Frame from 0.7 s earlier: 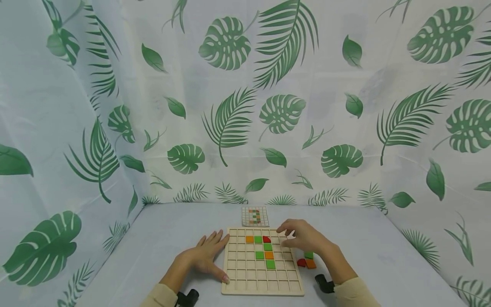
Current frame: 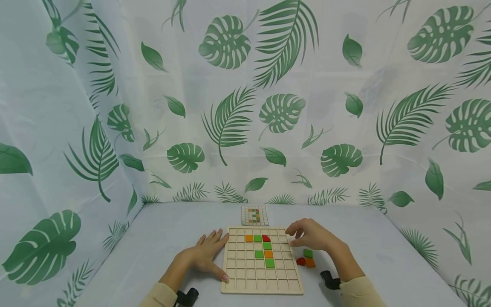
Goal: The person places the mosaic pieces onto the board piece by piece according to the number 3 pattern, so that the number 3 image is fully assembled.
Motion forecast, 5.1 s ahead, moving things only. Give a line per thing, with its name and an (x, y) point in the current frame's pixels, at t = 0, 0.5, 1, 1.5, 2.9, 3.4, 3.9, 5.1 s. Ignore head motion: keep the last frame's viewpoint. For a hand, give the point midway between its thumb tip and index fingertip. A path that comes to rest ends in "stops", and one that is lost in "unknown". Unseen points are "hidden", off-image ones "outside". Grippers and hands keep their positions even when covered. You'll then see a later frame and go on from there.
red quarter-circle mosaic tile: (301, 262) (301, 262) (300, 262) (300, 261) (288, 245) (279, 250) (276, 252) (270, 258)
right hand: (296, 240) (304, 252) (308, 260) (308, 260) (292, 243) (286, 249) (283, 251) (277, 257)

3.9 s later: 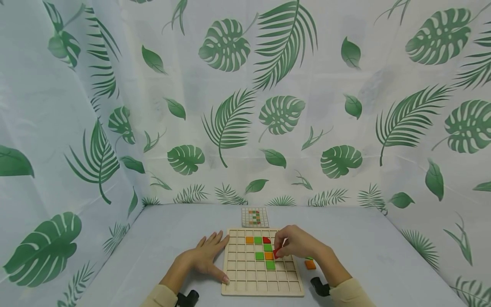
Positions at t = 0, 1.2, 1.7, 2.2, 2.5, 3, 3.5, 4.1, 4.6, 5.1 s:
red quarter-circle mosaic tile: (276, 253) (270, 260) (269, 268) (271, 274) stops
right hand: (283, 253) (277, 259) (277, 266) (279, 272) (280, 273) (279, 273) (280, 274) (279, 273) (280, 251) (291, 240)

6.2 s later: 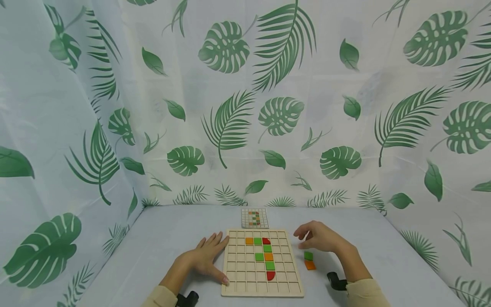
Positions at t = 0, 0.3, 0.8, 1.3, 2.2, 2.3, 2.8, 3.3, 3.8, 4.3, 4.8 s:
green square mosaic tile: (308, 256) (308, 256) (307, 256) (306, 255) (302, 252) (301, 250) (292, 242) (283, 243) (272, 249) (265, 256) (262, 264)
right hand: (304, 242) (310, 247) (313, 254) (313, 254) (308, 250) (308, 249) (299, 242) (290, 241) (279, 246) (272, 254) (269, 261)

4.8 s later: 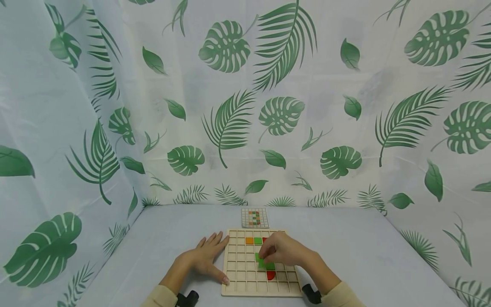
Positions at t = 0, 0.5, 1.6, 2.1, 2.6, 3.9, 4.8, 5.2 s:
green square mosaic tile: (262, 263) (262, 271) (260, 275) stops
right hand: (269, 261) (268, 267) (268, 275) (268, 275) (268, 275) (282, 244) (296, 243) (305, 249)

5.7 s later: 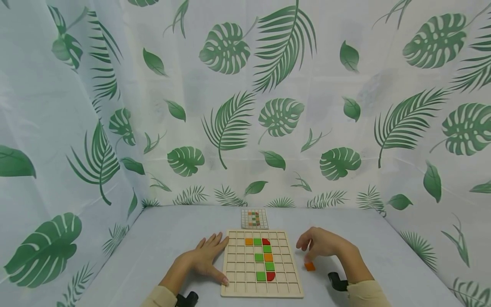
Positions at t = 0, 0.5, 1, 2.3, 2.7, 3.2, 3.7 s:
orange square mosaic tile: (310, 266) (310, 266) (307, 264) (265, 259) (254, 267) (251, 272) hidden
right hand: (309, 254) (315, 261) (315, 263) (271, 257) (260, 264) (257, 269) unknown

